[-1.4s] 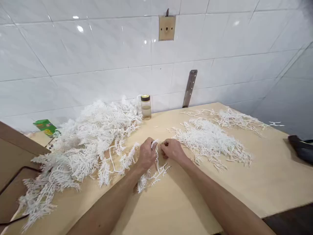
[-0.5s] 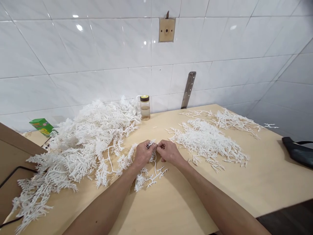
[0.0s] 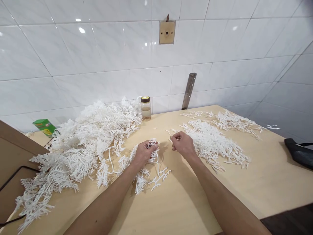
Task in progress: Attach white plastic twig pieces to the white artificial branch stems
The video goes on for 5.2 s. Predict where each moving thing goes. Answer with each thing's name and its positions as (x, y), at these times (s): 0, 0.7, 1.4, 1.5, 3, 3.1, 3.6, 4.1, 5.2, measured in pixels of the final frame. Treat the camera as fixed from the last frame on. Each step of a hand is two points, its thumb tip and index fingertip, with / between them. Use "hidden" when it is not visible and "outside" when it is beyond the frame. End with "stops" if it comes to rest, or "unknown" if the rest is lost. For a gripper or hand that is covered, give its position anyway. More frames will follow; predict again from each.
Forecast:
white artificial branch: (152, 167) (152, 168) (152, 167) (152, 168) (148, 158) (147, 158) (148, 146) (145, 147) (145, 150)
left hand: (158, 145)/(157, 146) (159, 145)/(155, 144) (158, 145)/(155, 149) (159, 145)/(156, 149) (171, 176)/(166, 180) (169, 173)/(164, 176) (163, 156)/(163, 151) (159, 140)/(159, 143) (158, 145)/(157, 150)
right hand: (172, 139)/(173, 139) (159, 148)/(162, 153) (161, 151)/(162, 152) (163, 148)/(164, 148) (162, 140)/(167, 142) (162, 139)/(166, 142) (168, 135)/(172, 137) (158, 141)/(159, 143) (161, 149)/(162, 149)

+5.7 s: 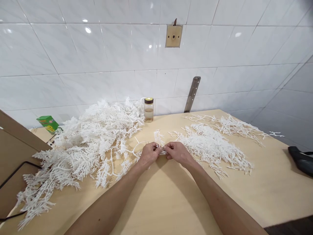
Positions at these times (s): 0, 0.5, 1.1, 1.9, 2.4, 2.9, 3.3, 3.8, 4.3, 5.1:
white artificial branch: (148, 150) (148, 151) (147, 150) (145, 150) (146, 150) (147, 151) (147, 151) (142, 148) (146, 149) (143, 148)
left hand: (163, 148)/(160, 151) (163, 146)/(159, 152) (161, 145)/(159, 151) (157, 146)/(154, 151) (160, 145)/(157, 151) (160, 147)/(158, 152) (157, 148)/(156, 151) (151, 142)/(150, 146) (158, 146)/(155, 151) (153, 144)/(152, 148)
right hand: (163, 148)/(164, 151) (178, 142)/(177, 142) (163, 148)/(163, 151) (161, 149)/(160, 151) (166, 145)/(165, 149) (161, 152)/(164, 156) (160, 154)/(162, 156) (160, 151)/(160, 153) (161, 146)/(164, 152) (158, 158)/(159, 160)

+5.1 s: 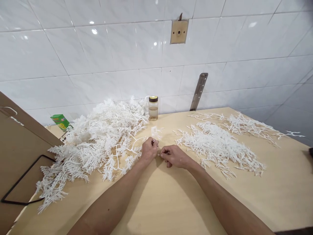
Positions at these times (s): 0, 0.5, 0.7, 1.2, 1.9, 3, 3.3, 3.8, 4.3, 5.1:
left hand: (157, 142)/(156, 145) (161, 142)/(158, 147) (162, 143)/(159, 147) (162, 142)/(161, 145) (162, 143)/(161, 145) (164, 146)/(164, 150) (165, 149)/(165, 154) (166, 142)/(166, 146) (168, 146)/(167, 146) (165, 142)/(163, 149)
right hand: (162, 155)/(163, 157) (162, 146)/(167, 153) (160, 150)/(165, 154) (159, 149)/(165, 155) (166, 148)/(168, 152) (180, 133)/(179, 134) (171, 138)/(170, 141) (171, 140)/(172, 143) (168, 142)/(169, 145) (167, 144)/(168, 147)

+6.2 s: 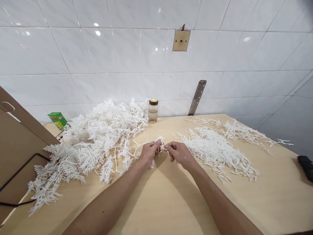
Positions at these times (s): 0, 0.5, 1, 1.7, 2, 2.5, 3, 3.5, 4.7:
left hand: (162, 140)/(160, 150) (164, 144)/(161, 151) (161, 141)/(157, 150) (164, 142)/(159, 150) (163, 143)/(159, 150) (165, 145)/(159, 149) (168, 153)/(166, 153) (166, 147)/(162, 152) (163, 151)/(163, 153)
right hand: (165, 146)/(167, 151) (165, 147)/(166, 151) (160, 153)/(159, 157) (161, 147)/(164, 149) (162, 148)/(162, 151) (173, 145)/(173, 146) (168, 147)/(169, 150) (167, 146)/(168, 148) (170, 147)/(170, 150)

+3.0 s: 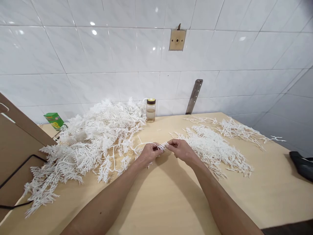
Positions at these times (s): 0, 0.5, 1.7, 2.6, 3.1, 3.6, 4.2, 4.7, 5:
left hand: (166, 151)/(163, 152) (164, 145)/(160, 150) (160, 149)/(160, 152) stops

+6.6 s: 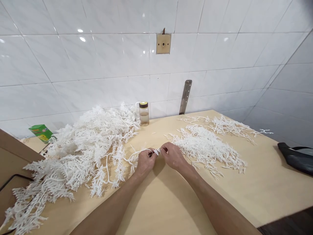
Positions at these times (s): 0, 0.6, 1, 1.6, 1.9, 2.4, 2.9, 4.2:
right hand: (163, 149)/(163, 153) (175, 143)/(174, 143) (162, 148)/(162, 149) (162, 150)/(160, 153) (163, 149)/(163, 152) (179, 142)/(177, 141) (158, 149)/(157, 149) (174, 144)/(172, 144)

